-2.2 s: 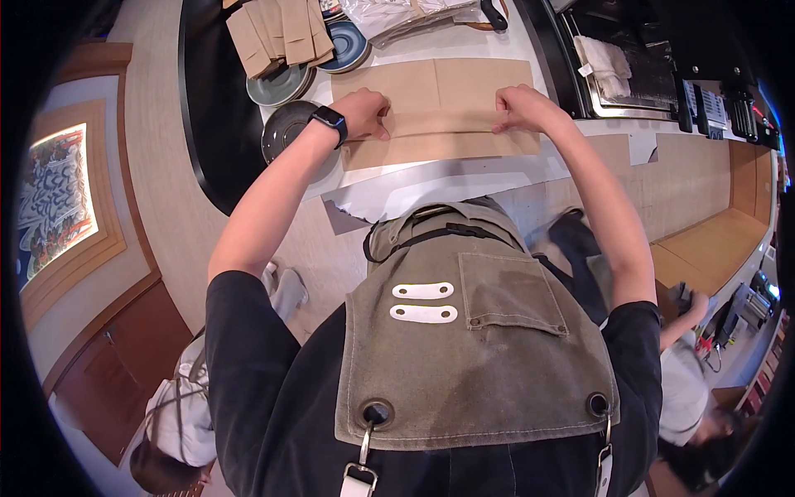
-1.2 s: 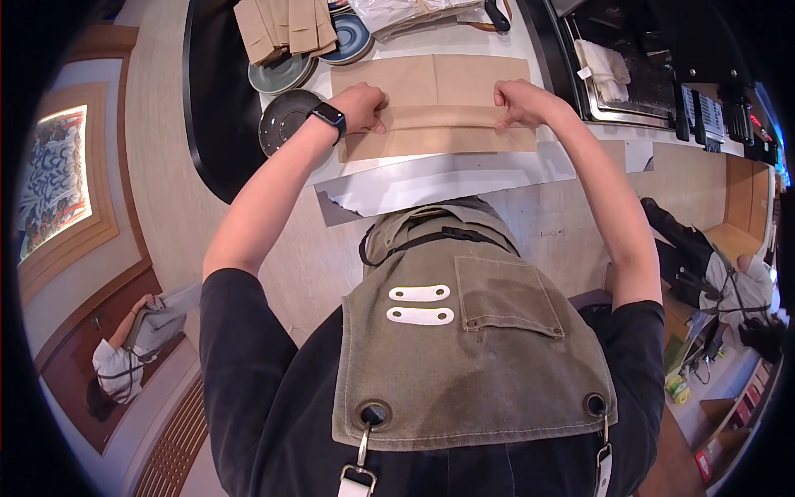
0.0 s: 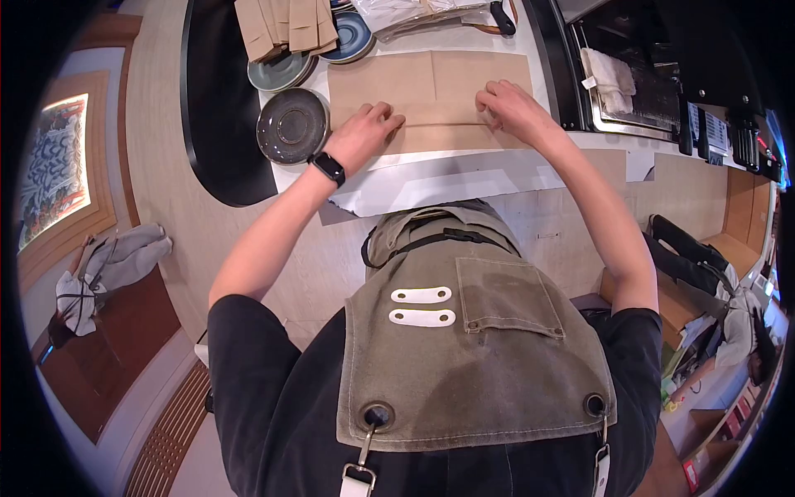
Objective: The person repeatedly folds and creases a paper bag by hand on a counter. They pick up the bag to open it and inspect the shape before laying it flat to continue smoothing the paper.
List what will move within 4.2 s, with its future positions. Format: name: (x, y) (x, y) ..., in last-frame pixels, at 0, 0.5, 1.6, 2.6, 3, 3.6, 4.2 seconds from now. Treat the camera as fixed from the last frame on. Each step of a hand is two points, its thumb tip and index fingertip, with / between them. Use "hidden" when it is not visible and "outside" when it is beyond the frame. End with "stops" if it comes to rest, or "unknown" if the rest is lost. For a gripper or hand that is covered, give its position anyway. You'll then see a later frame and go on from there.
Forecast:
brown paper bag: (432, 103) (431, 100) (430, 96) (421, 98) (426, 93) (439, 95) (446, 92)
left hand: (383, 137)/(401, 120) (409, 148)/(394, 119) (378, 127)/(357, 119) (355, 153)/(373, 120) (355, 152)/(375, 120) (466, 144)/(466, 106) (449, 126)/(441, 90)
right hand: (495, 123)/(485, 106) (488, 141)/(479, 114) (499, 112)/(523, 101) (515, 124)/(497, 94) (409, 155)/(411, 110) (505, 135)/(531, 98) (445, 141)/(458, 97)

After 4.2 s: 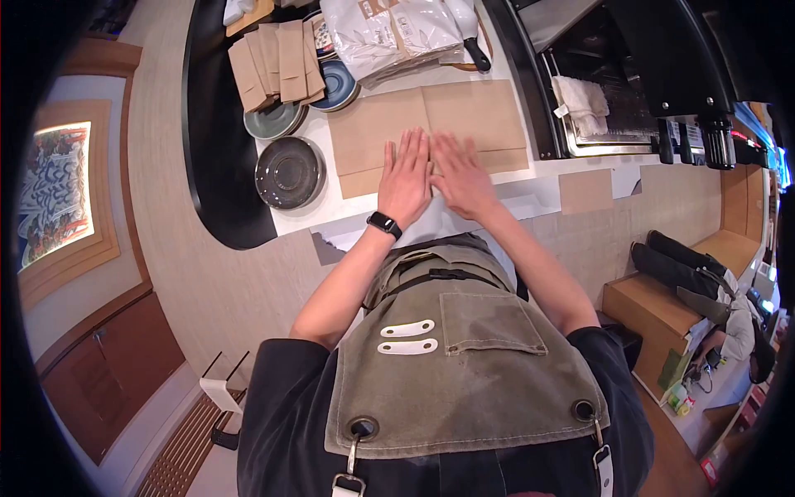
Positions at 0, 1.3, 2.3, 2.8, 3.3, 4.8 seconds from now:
brown paper bag: (427, 134) (427, 133) (430, 156) (424, 69) outside (415, 129)
left hand: (432, 167)/(423, 134) (387, 182)/(368, 153) (360, 203)/(367, 209) (398, 37)/(411, 36) unknown
right hand: (430, 182)/(440, 138) (493, 161)/(519, 128) (499, 190)/(519, 155) (502, 59)/(489, 4) unknown

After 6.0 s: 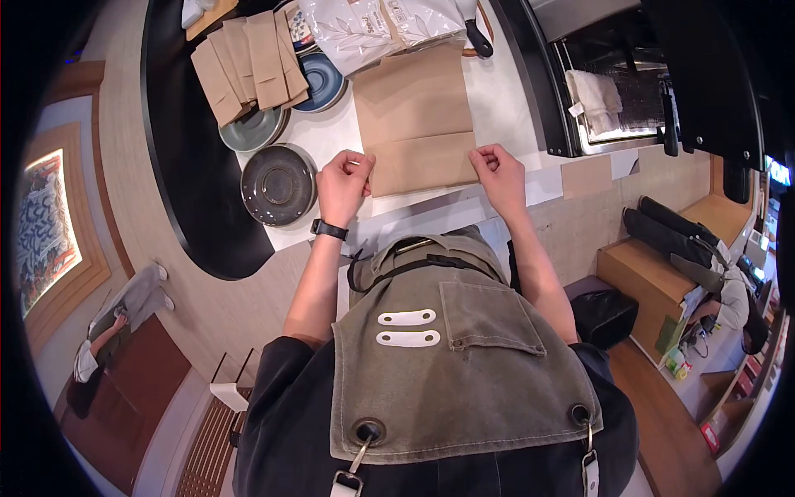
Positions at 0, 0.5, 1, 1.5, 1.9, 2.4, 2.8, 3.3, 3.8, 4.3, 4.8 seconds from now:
left hand: (372, 157)/(367, 164) (372, 157)/(366, 166) (373, 157)/(366, 166) (378, 152)/(368, 154) (421, 197)/(424, 165) (423, 200)/(424, 163) (424, 200)/(426, 162) (425, 198)/(427, 160) (425, 199)/(428, 161) (423, 196)/(429, 161) (412, 207)/(419, 182)
right hand: (471, 154)/(477, 156) (470, 154)/(477, 155) (469, 154)/(478, 155) (475, 151)/(473, 145) (475, 151)/(473, 145) (428, 209)/(433, 171) (457, 200)/(476, 161) (457, 196)/(479, 158) (448, 198)/(463, 161) (426, 215)/(439, 171) (420, 222)/(440, 169)

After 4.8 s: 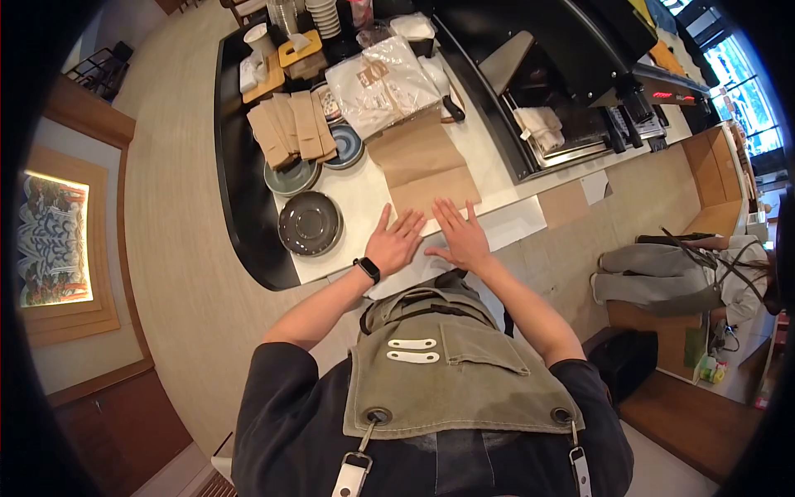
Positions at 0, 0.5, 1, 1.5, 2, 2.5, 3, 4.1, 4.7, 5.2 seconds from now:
left hand: (418, 240)/(422, 218) (428, 236)/(431, 211) (426, 237)/(429, 212) (407, 246)/(403, 221) (439, 248)/(424, 205) (436, 244)/(423, 205) (419, 243)/(421, 223) (403, 206)/(400, 201) (399, 200)/(394, 203) (394, 201)/(387, 203)
right hand: (426, 253)/(437, 205) (426, 251)/(436, 206) (437, 244)/(451, 196) (425, 246)/(435, 207) (431, 244)/(432, 212) (455, 212)/(470, 177) (451, 237)/(439, 220) (455, 205)/(455, 199) (455, 199)/(462, 199) (457, 193)/(463, 196)

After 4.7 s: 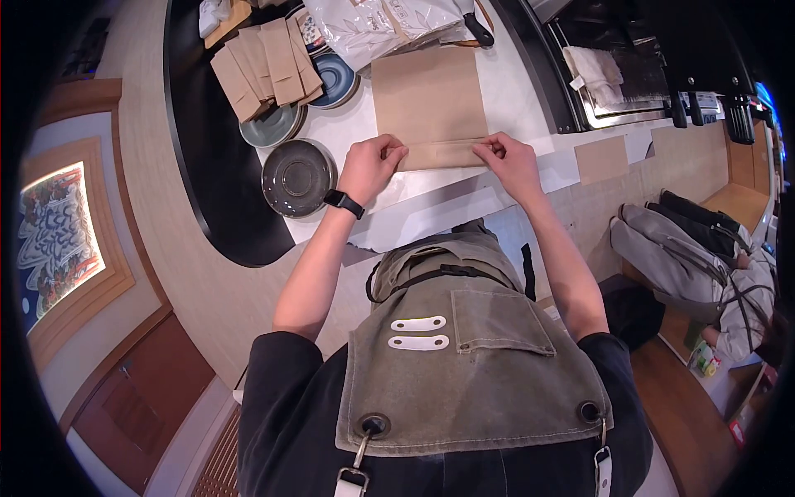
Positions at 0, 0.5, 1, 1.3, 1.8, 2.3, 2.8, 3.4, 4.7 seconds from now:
left hand: (404, 150)/(398, 151) (398, 150)/(390, 151) (391, 149)/(383, 150) (390, 149)/(383, 152) (385, 149)/(376, 145) (425, 185)/(425, 157) (426, 187)/(425, 157) (426, 186)/(427, 157) (426, 195)/(425, 168)
right hand: (476, 147)/(484, 145) (479, 141)/(486, 142) (477, 140)/(486, 144) (477, 140)/(486, 143) (477, 140)/(492, 139) (475, 140)/(490, 139) (422, 195)/(428, 151) (423, 207)/(433, 156) (431, 193)/(445, 144)

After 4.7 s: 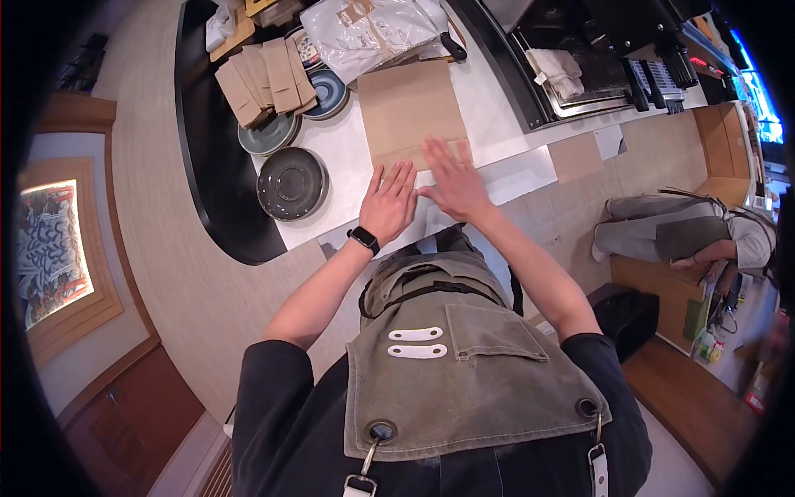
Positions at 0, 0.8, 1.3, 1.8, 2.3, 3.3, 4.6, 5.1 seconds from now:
brown paper bag: (412, 117) (413, 116) (431, 121) (426, 126) (429, 136) (428, 130) stops
left hand: (413, 195)/(411, 170) (400, 185)/(385, 155) (405, 156)/(402, 136) (438, 161)/(441, 131) (409, 195)/(414, 175) (384, 135)/(378, 139) (384, 133)/(376, 144) (385, 136)/(375, 134)
right hand: (418, 192)/(428, 145) (419, 201)/(424, 153) (472, 170)/(469, 148) (484, 178)/(476, 152) (481, 176)/(478, 164) (474, 132)/(474, 134) (471, 127)/(476, 135) (471, 130)/(481, 132)

